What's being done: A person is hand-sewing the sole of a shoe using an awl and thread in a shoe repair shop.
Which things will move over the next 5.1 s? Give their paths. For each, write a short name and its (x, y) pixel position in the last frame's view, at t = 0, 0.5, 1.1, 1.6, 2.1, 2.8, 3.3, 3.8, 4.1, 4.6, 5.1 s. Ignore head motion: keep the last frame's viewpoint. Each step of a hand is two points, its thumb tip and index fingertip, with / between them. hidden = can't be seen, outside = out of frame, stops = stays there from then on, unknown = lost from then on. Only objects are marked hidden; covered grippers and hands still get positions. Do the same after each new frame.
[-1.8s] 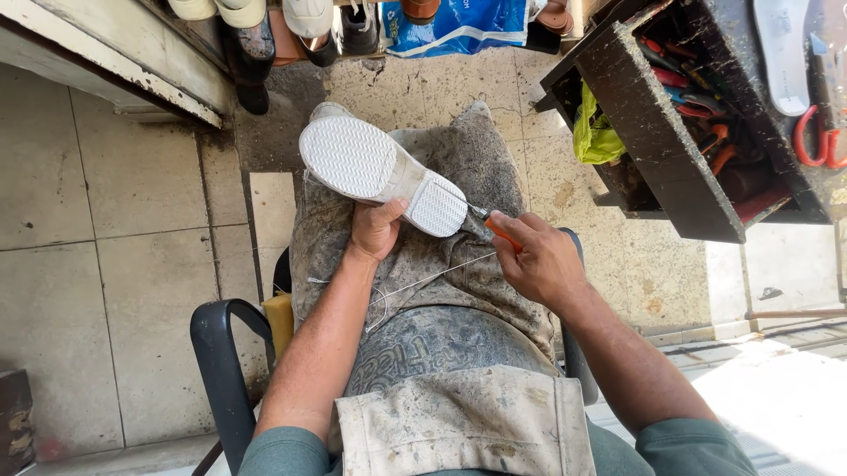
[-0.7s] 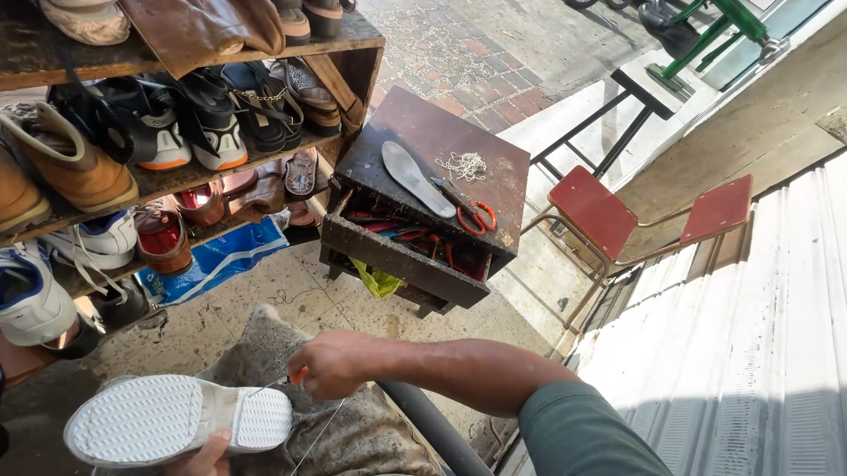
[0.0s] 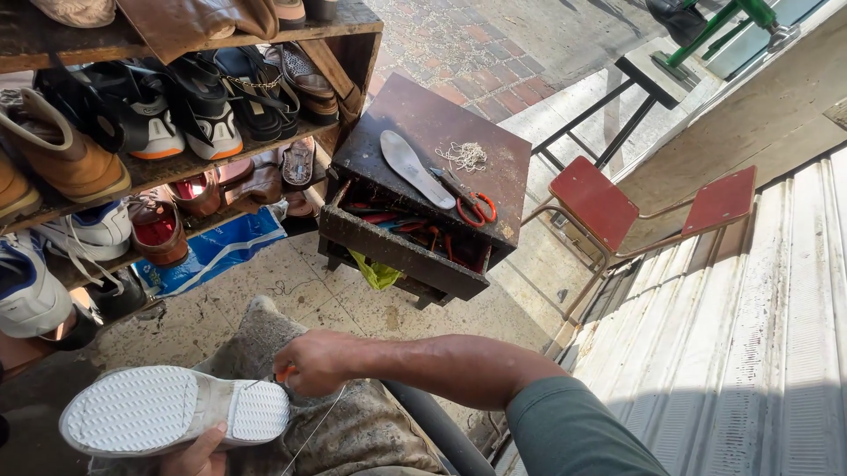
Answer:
pink slip-on sneaker with white sole: (176, 410) (182, 412) (174, 416) (189, 399) (257, 429) hidden hidden hidden (259, 411) (273, 363) (263, 350)
orange-handled awl: (282, 374) (285, 378) (276, 385) hidden hidden (362, 387) (366, 383) (368, 379) (360, 386) (343, 401) (310, 393)
white sewing thread: (319, 423) (319, 423) (319, 423) (319, 423) (319, 423) (319, 423) (319, 423) (319, 423) (319, 423) (319, 423) outside
left hand: (222, 426)/(199, 392) (232, 427)/(181, 386) (224, 433)/(196, 386) (236, 418)/(219, 386) (274, 450)/(231, 443) unknown
right hand: (292, 377)/(279, 381) (298, 379)/(312, 388) (281, 385)/(275, 388) (273, 375)/(276, 390) (296, 426)/(317, 422) (296, 430)/(319, 416) (299, 424)/(322, 411) (295, 421)/(321, 410) (295, 411)/(313, 408) (304, 384)/(313, 394) (294, 350)/(305, 376)

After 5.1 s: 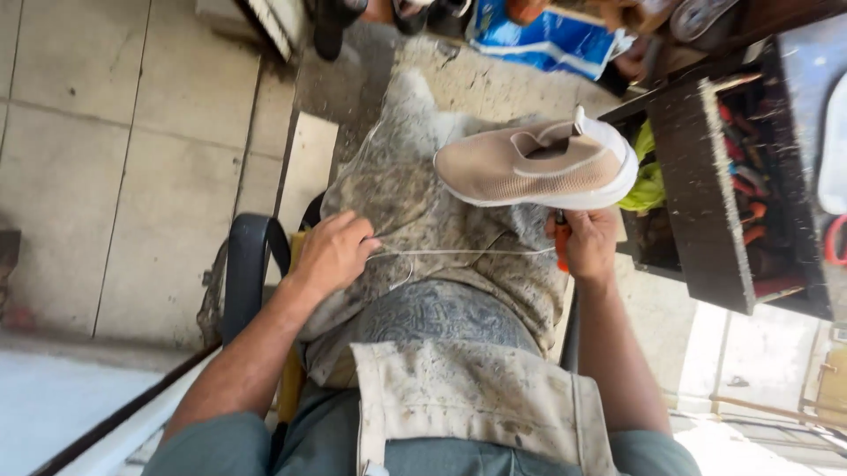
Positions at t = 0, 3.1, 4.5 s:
pink slip-on sneaker with white sole: (536, 164) (471, 188) (471, 188)
orange-handled awl: (561, 238) (545, 233) (545, 233)
white sewing thread: (443, 251) (401, 202) (413, 203)
left hand: (376, 243)/(363, 239) (376, 209)/(385, 223) (396, 139)/(444, 117)
right hand: (566, 190)/(550, 217) (459, 222)/(458, 232) (432, 181)/(432, 183)

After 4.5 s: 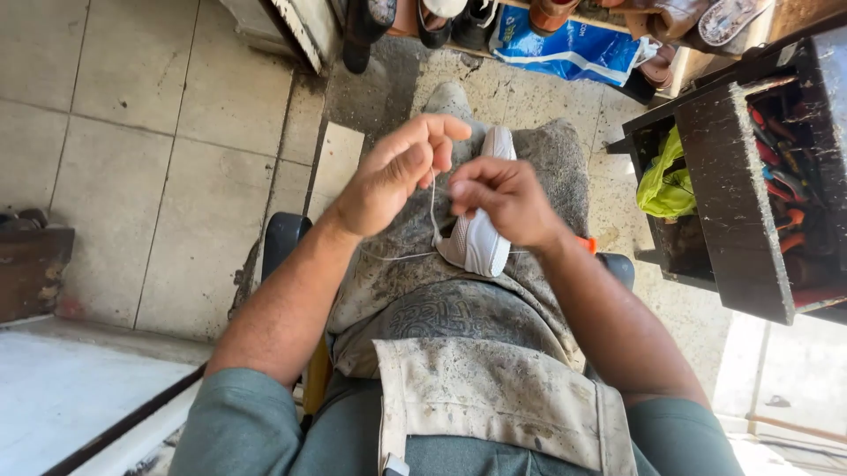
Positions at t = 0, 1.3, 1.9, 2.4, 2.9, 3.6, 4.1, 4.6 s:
pink slip-on sneaker with white sole: (484, 212) (484, 212) (484, 212) (484, 212) (484, 212) (524, 206) (502, 217) hidden
orange-handled awl: (580, 245) (580, 245) (580, 245) (580, 245) (580, 247) (601, 248) (605, 260) (607, 261)
white sewing thread: (434, 212) (320, 194) (378, 215) (444, 260) hidden hidden hidden hidden
left hand: (421, 149)/(466, 128) (230, 218)/(210, 213) (335, 226)/(321, 176) (398, 243)/(410, 252) (460, 275)/(438, 249) (514, 259)/(502, 223) (478, 247)/(472, 221) unknown
right hand: (454, 190)/(453, 192) (525, 225)/(494, 230) (446, 255)/(451, 267) (484, 268)/(479, 283) (517, 239)/(520, 235) (524, 237)/(528, 237) stops

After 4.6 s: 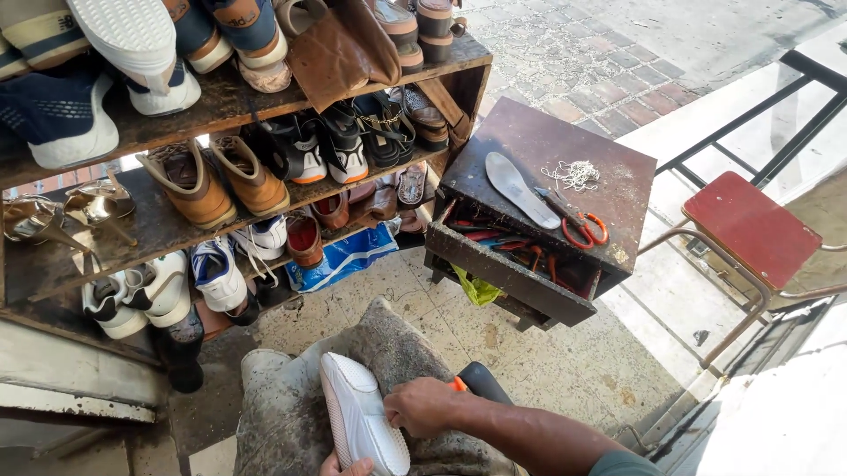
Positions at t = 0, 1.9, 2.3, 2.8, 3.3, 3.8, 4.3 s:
orange-handled awl: (453, 385) (410, 412) stops
white sewing thread: hidden hidden (284, 460) (253, 429) (219, 451) (291, 445) outside
right hand: (393, 422)/(397, 423) outside/(293, 454) (337, 388)/(340, 387) (352, 354)/(356, 344) (298, 394)/(294, 412) (301, 431)/(303, 438) outside

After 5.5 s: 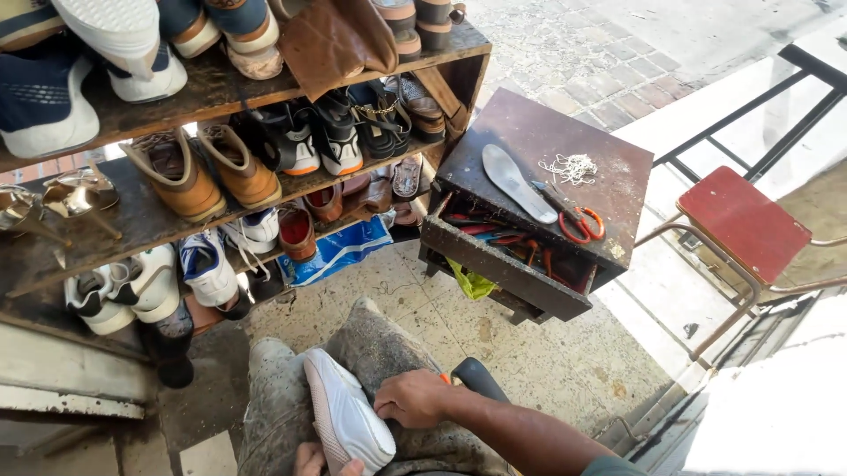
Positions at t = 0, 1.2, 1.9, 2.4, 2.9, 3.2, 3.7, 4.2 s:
pink slip-on sneaker with white sole: (347, 414) hidden hidden (337, 418) (329, 420) (327, 417) (318, 422) (337, 409)
orange-handled awl: (439, 379) (443, 384) (418, 425) (493, 386) (567, 357) (624, 340) (375, 432) (484, 412)
white sewing thread: hidden hidden hidden (400, 418) (425, 408) (439, 411) outside (401, 412)
right hand: (381, 411)/(384, 419) (378, 411)/(384, 418) (363, 441)/(367, 431) (413, 447)/(449, 421) (505, 413)/(500, 382) (541, 380)/(545, 358) (375, 445)/(360, 414) (439, 387)/(429, 381)

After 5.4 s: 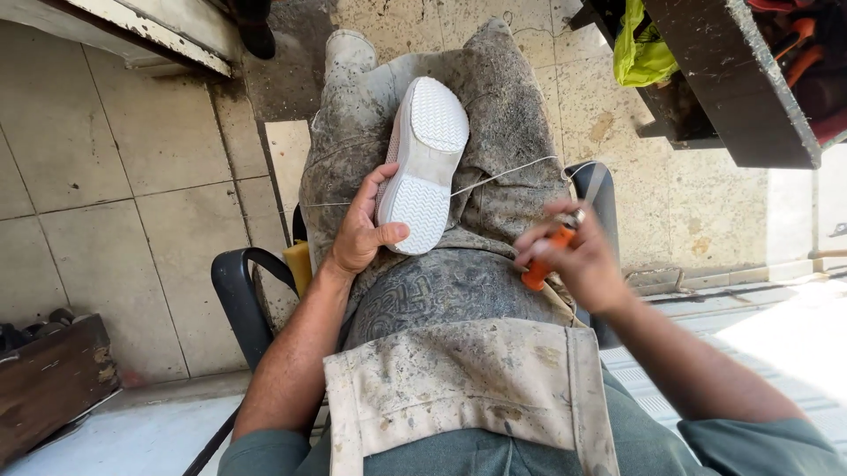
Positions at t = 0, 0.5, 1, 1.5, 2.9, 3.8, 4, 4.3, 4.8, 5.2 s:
pink slip-on sneaker with white sole: (423, 164) (428, 163) (429, 165) (429, 165) (420, 176) (426, 167) (437, 185) (434, 191) stops
orange-handled awl: (552, 249) (522, 237) (510, 241) (511, 241) (494, 211) (543, 195) (555, 194) hidden hidden hidden
left hand: (413, 231)/(397, 165) (408, 239)/(399, 166) (409, 246)/(399, 169) (413, 253)/(400, 171) (400, 208)/(399, 174) (420, 187)/(397, 142) (435, 200)/(408, 153) (439, 206)/(409, 167) (439, 211)/(412, 170) (432, 208)/(398, 158)
right hand: (549, 235)/(557, 209) (527, 251)/(515, 219) (514, 250)/(502, 225) (516, 248)/(501, 227) (503, 214)/(493, 219) (464, 200)/(469, 199) (471, 198)/(472, 194) (473, 208)/(477, 205) (475, 207)/(491, 207) (482, 194)/(490, 197)

